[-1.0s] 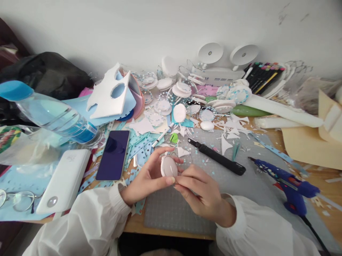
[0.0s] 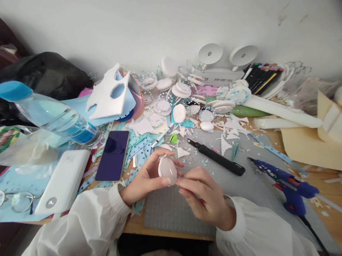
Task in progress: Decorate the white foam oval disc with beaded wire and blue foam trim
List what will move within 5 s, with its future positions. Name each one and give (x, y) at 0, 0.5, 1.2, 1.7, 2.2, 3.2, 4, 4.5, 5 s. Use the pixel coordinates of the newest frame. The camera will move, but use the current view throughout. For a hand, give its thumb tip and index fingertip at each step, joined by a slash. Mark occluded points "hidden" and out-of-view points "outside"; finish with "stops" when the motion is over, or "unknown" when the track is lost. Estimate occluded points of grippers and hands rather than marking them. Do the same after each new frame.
white foam disc with coiled wire: (168, 170) (163, 168) (164, 172) (166, 175) (165, 172) (166, 173) (165, 173) (165, 172) (160, 172)
left hand: (171, 183)/(174, 155) (162, 175)/(169, 153) (162, 179)/(172, 157) (173, 191)/(173, 162) (174, 189)/(171, 159) (173, 191)/(172, 161) (174, 189)/(176, 165) (171, 187)/(175, 164) (167, 183)/(168, 163)
right hand: (186, 189)/(176, 185) (180, 182)/(182, 175) (175, 188)/(184, 155) (184, 186)/(180, 167) (183, 185)/(171, 180) (181, 185)/(170, 188) (178, 188)/(169, 186) (178, 184)/(171, 189) (177, 177)/(178, 172)

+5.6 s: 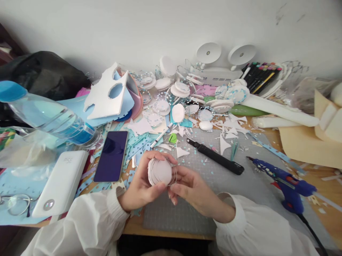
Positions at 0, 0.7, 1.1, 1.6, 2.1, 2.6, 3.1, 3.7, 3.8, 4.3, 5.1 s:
white foam disc with coiled wire: (160, 173) (164, 177) (164, 175) (164, 174) (173, 171) (163, 162) (168, 167) (170, 163) (171, 160) (170, 165) (171, 165)
left hand: (166, 186)/(165, 162) (171, 194)/(171, 166) (172, 190)/(170, 164) (169, 188)/(172, 159) (173, 196)/(173, 154) (155, 168)/(167, 150) (158, 168)/(173, 159) (165, 159)/(176, 173) (164, 158)/(172, 178) (163, 165)/(161, 185) (162, 161)/(156, 182)
right hand: (169, 187)/(165, 180) (169, 183)/(165, 174) (171, 181)/(170, 176) (171, 179)/(166, 172) (177, 167)/(171, 173) (189, 162)/(177, 166) (179, 168)/(185, 174) (181, 162)/(187, 176) (181, 160)/(187, 174) (179, 166)/(186, 174) (181, 163)/(180, 174)

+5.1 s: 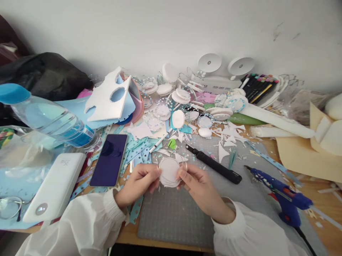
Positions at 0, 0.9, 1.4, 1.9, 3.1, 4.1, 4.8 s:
white foam disc with coiled wire: (169, 172) (163, 178) (166, 185) (165, 189) (162, 186) (163, 181) (162, 180)
left hand: (161, 168)/(154, 189) (176, 197)/(171, 159) (169, 203)/(175, 159) (174, 214)/(180, 183) (165, 203)/(178, 169) (172, 204)/(173, 162) (175, 200)/(174, 163)
right hand: (180, 171)/(179, 182) (176, 187)/(181, 164) (167, 197)/(170, 166) (168, 210)/(169, 170) (171, 202)/(173, 168) (175, 196)/(170, 195) (181, 186)/(172, 186)

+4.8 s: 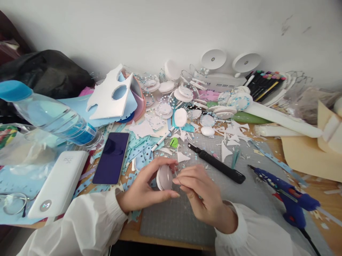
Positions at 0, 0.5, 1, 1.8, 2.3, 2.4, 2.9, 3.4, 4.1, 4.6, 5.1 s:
white foam disc with coiled wire: (165, 178) (165, 180) (165, 182) (165, 182) (168, 181) (170, 181) (169, 183) (170, 189) (169, 187) (172, 182) (173, 181)
long black handheld tool: (217, 164) (217, 164) (217, 164) (217, 164) (217, 164) (217, 164) (214, 161) (237, 174) (223, 146) (205, 138) (205, 138)
left hand: (177, 199)/(177, 162) (177, 200)/(179, 163) (175, 206)/(177, 170) (176, 204)/(178, 170) (177, 203)/(177, 169) (176, 201)/(176, 170) (178, 196)/(180, 170) (174, 196)/(178, 173) (174, 195)/(177, 171) (173, 190)/(174, 166) (173, 184)/(175, 165)
right hand: (184, 185)/(174, 185) (184, 192)/(169, 192) (184, 192)/(172, 198) (183, 192)/(173, 199) (181, 195)/(173, 195) (191, 191)/(182, 188) (222, 171)/(222, 164) (232, 184)/(232, 189) (226, 157)/(222, 140) (227, 140)/(219, 130) (294, 221)/(306, 219)

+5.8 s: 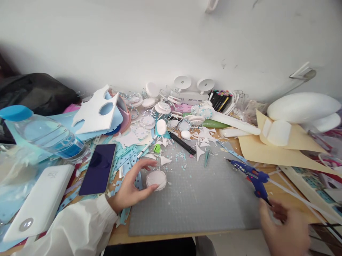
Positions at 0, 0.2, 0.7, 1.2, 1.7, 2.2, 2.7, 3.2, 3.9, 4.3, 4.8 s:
white foam disc with coiled wire: (157, 180) (157, 180) (158, 180) (156, 181) (161, 171) (160, 176) (163, 187) (161, 191) stops
teal tweezers: (207, 157) (207, 157) (216, 159) (206, 176) (205, 153) (201, 155) (196, 158) (198, 153) (177, 163) stops
left hand: (155, 183)/(156, 163) (155, 184)/(155, 163) (154, 187)/(151, 164) (161, 194)/(160, 163) (164, 179)/(164, 158) (160, 185)/(162, 164) (161, 196)/(169, 173) (164, 192)/(167, 171) (160, 172)/(161, 171) (159, 171)/(161, 171) (159, 170)/(161, 172)
right hand: (259, 200)/(265, 199) (224, 192)/(222, 188) (221, 165)/(220, 167) (202, 176)/(201, 178) (197, 155)/(199, 155) (197, 159)/(198, 158) (191, 163)/(191, 163) (194, 155)/(196, 157) (176, 165)/(178, 166) (179, 165)/(181, 166) (176, 168)/(179, 169)

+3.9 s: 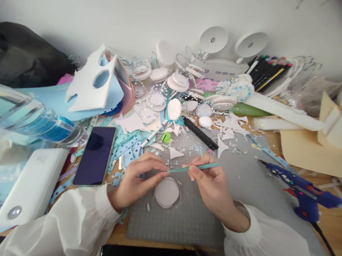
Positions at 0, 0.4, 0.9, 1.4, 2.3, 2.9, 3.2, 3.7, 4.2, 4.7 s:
teal tweezers: (195, 168) (197, 168) (198, 174) (198, 171) (198, 171) (199, 170) (201, 172) (199, 168) (200, 169) (191, 215)
left hand: (167, 173)/(169, 172) (166, 172)/(168, 173) (166, 169)/(169, 172) (165, 172)/(169, 174) (166, 173)/(170, 175) (167, 174)/(172, 176) (168, 175)/(172, 176) (168, 177)/(173, 178) (169, 178)/(173, 180) (165, 175)/(169, 184)
right hand: (192, 166)/(193, 167) (195, 168)/(198, 169) (191, 174)/(197, 176) (194, 172)/(198, 172) (194, 171)/(199, 171) (194, 170)/(199, 170) (194, 173)/(200, 172) (196, 169)/(200, 169) (196, 167)/(199, 168) (184, 199)/(175, 211)

